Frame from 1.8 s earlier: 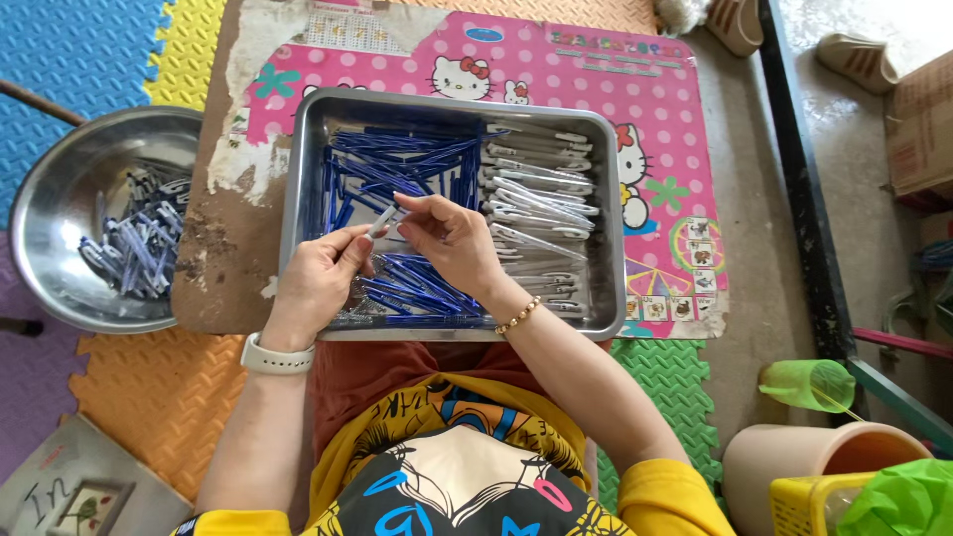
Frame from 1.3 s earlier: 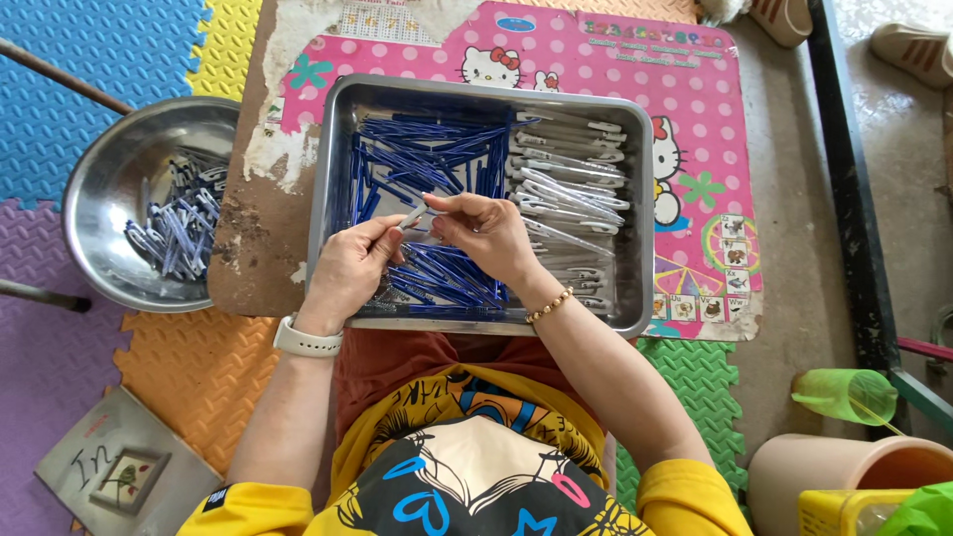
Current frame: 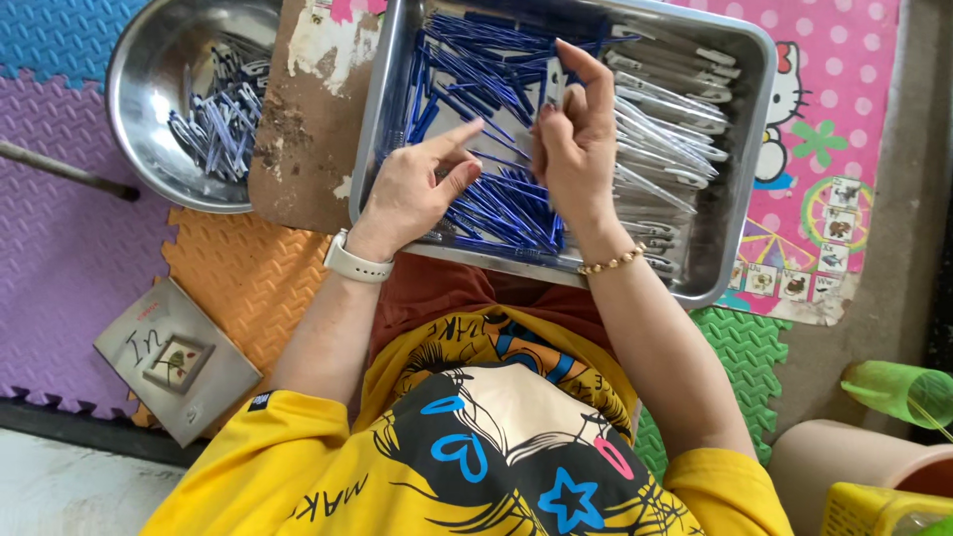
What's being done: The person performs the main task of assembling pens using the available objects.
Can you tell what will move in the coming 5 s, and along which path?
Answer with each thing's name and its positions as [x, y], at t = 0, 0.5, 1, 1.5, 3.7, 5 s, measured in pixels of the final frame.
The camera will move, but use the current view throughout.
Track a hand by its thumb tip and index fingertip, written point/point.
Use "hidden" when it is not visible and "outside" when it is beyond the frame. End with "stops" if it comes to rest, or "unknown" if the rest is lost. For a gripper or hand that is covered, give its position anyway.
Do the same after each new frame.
clear pen with white clip and blue button: [554, 85] [545, 104] [538, 97] [557, 88] [533, 93] [528, 105]
left hand: [483, 168]/[482, 120] [481, 165]/[486, 137] [479, 164]/[490, 140] [463, 228]/[471, 237] [424, 387]/[415, 370] unknown
right hand: [547, 104]/[555, 54] [531, 111]/[538, 77] [537, 112]/[538, 55] [538, 103]/[544, 64] [520, 108]/[524, 67] [511, 118]/[518, 74]

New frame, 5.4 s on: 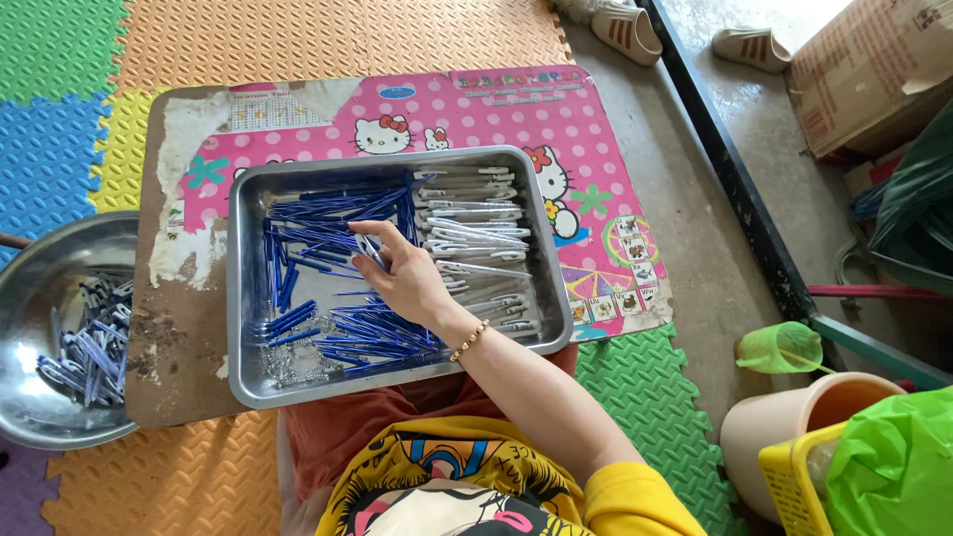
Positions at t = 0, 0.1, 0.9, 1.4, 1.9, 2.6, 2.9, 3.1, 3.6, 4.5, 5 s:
clear pen with white clip and blue button: [369, 249] [367, 248] [371, 242] [370, 249] [368, 251] [369, 255] [370, 244] [367, 243] [367, 250] [46, 315] hidden
right hand: [360, 260]/[356, 227] [360, 259]/[354, 225] [367, 257]/[359, 213] [363, 263]/[355, 222] [360, 261]/[356, 237] [359, 267]/[354, 234] [361, 260]/[356, 230] [359, 261]/[354, 222] [360, 265]/[354, 233] [481, 257]/[476, 248] [477, 281]/[467, 262]

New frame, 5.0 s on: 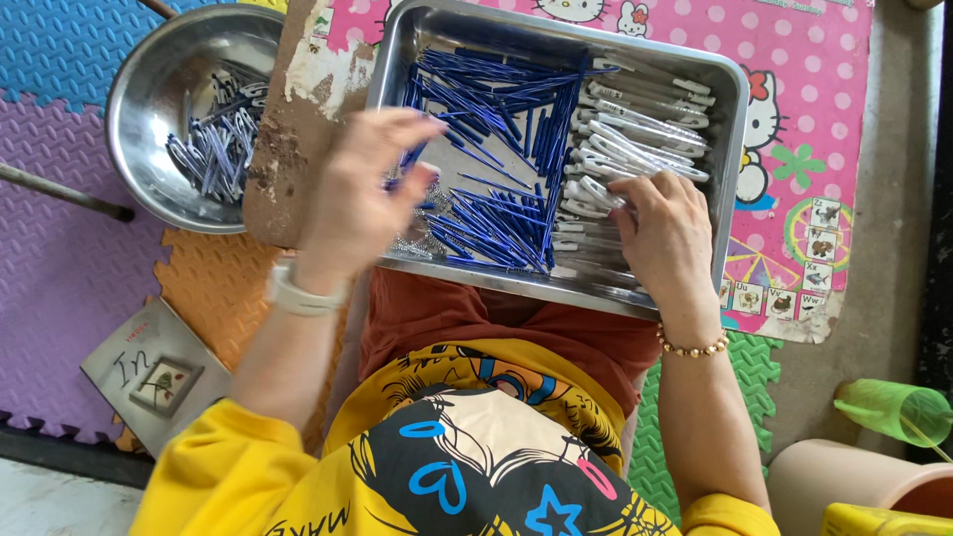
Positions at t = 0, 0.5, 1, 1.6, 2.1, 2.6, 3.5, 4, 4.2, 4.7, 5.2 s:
clear pen barrel with white clip: [599, 194] [480, 150] [412, 138] [453, 153] [451, 138] [455, 142] [443, 134] [481, 168] [482, 172] [474, 170] [472, 166]
thin blue ink refill: hidden hidden hidden hidden hidden hidden hidden [577, 132] [559, 140] [547, 157] hidden
left hand: [432, 162]/[437, 120] [495, 161]/[502, 150] [412, 132]/[432, 134] [455, 177]/[465, 143] [453, 161]/[441, 134] [440, 157]/[456, 147] [434, 153]/[449, 143] [464, 175]/[483, 168] [466, 179]/[485, 172] [459, 171]/[478, 164] [459, 168]/[476, 159]
right hand: [617, 209]/[615, 183] [491, 194]/[495, 180] [485, 198]/[491, 183] [490, 215]/[508, 197] [518, 194]/[521, 180] [532, 148]/[518, 134] [486, 233]/[494, 225] [533, 132]/[538, 124] [516, 142]/[525, 136] [502, 162]/[504, 148] [512, 162]/[487, 148]

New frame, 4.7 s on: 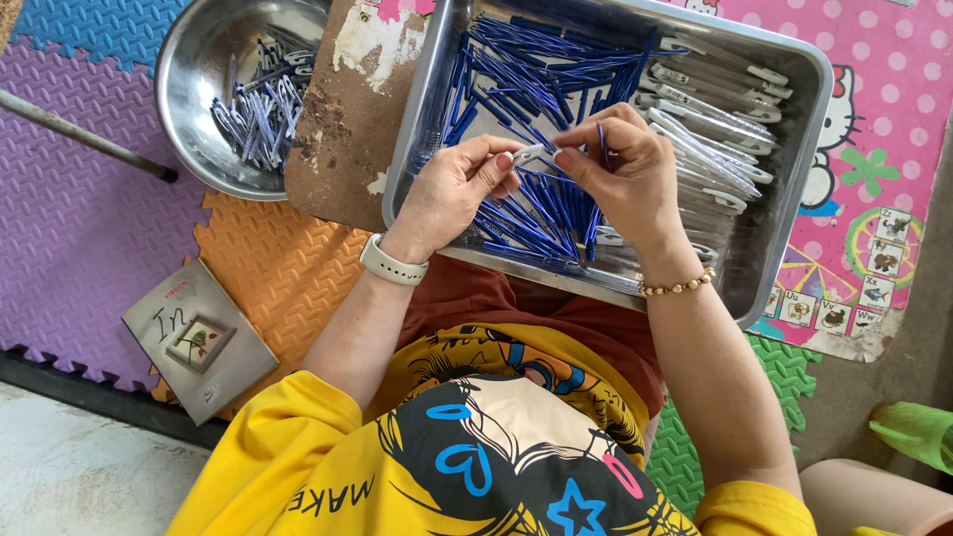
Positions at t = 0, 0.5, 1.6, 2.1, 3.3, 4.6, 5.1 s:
clear pen barrel with white clip: [524, 155] [523, 151] [518, 143] [515, 133] [507, 155] [507, 161] [508, 151]
short blue pen plunger: hidden hidden hidden hidden [543, 150] [561, 123] [549, 111]
left hand: [509, 156]/[529, 149] [509, 152]/[527, 144] [504, 148]/[520, 135] [500, 141]/[515, 126] [520, 162]/[509, 164] stops
right hand: [555, 149]/[558, 133] [565, 149]/[540, 132] [561, 167]/[559, 154] [543, 202]/[555, 191] [526, 164]/[543, 150] [544, 140]/[555, 103] [541, 126]/[539, 96]

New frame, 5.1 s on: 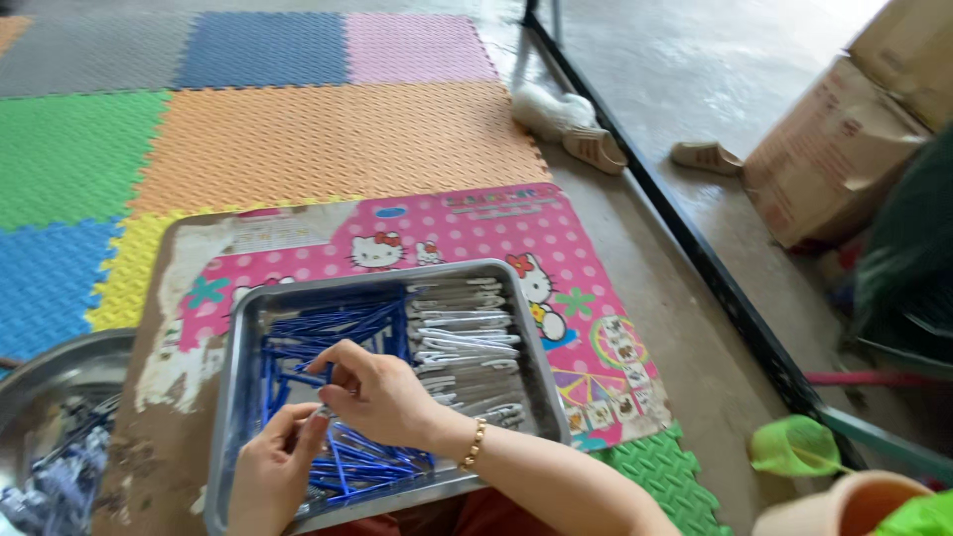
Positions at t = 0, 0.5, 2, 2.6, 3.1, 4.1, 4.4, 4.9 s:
clear pen barrel with white clip: [320, 412] [321, 415] [319, 404] [325, 403] [328, 407] [342, 379] stops
short blue pen plunger: [328, 377] [338, 387] [349, 368] [345, 382] [345, 386] hidden hidden hidden
left hand: [325, 415]/[328, 419] [327, 419]/[334, 420] [318, 418]/[326, 385] [318, 418]/[318, 377] [323, 422]/[311, 373] [319, 416]/[328, 387] stops
right hand: [325, 390]/[316, 370] [332, 398]/[320, 381] [349, 370]/[363, 344] [351, 375]/[350, 369] [347, 381]/[346, 376] [364, 348]/[362, 347] [363, 341]/[361, 338] [334, 389]/[350, 338]

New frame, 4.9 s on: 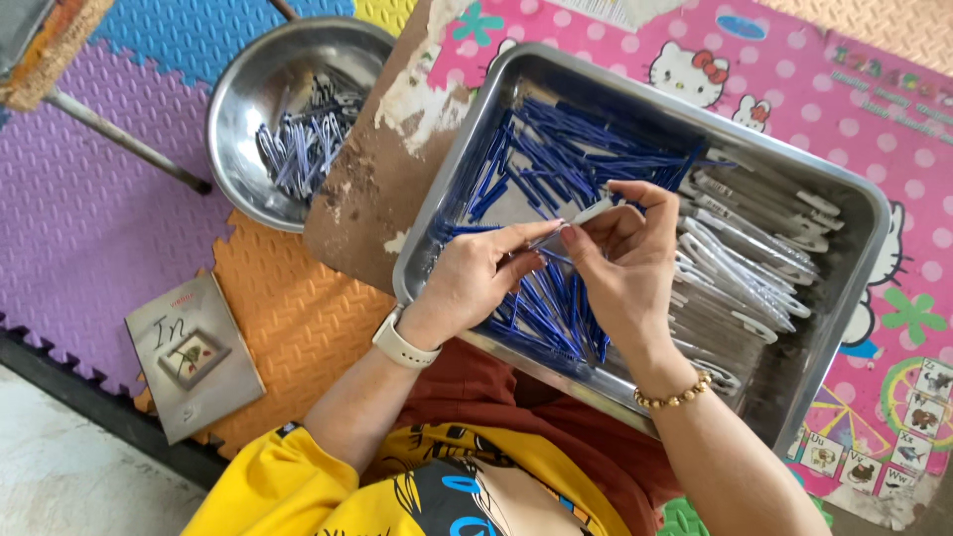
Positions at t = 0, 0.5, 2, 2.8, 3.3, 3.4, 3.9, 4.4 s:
clear pen barrel with white clip: hidden hidden hidden [715, 220] [511, 216] [501, 206] [520, 223] [542, 253]
left hand: [548, 255]/[561, 219] [536, 252]/[552, 221] [283, 121]/[265, 86] [535, 269]/[549, 245] [503, 244]/[523, 222] [496, 236]/[515, 217] [509, 245]/[527, 227] [524, 259]/[549, 243]
right hand: [565, 232]/[618, 186] [560, 235]/[596, 190] [658, 231]/[638, 212] [704, 233]/[716, 234] [545, 271]/[558, 261] [554, 302]/[559, 291] [555, 326]/[555, 295] [592, 237]/[605, 224]

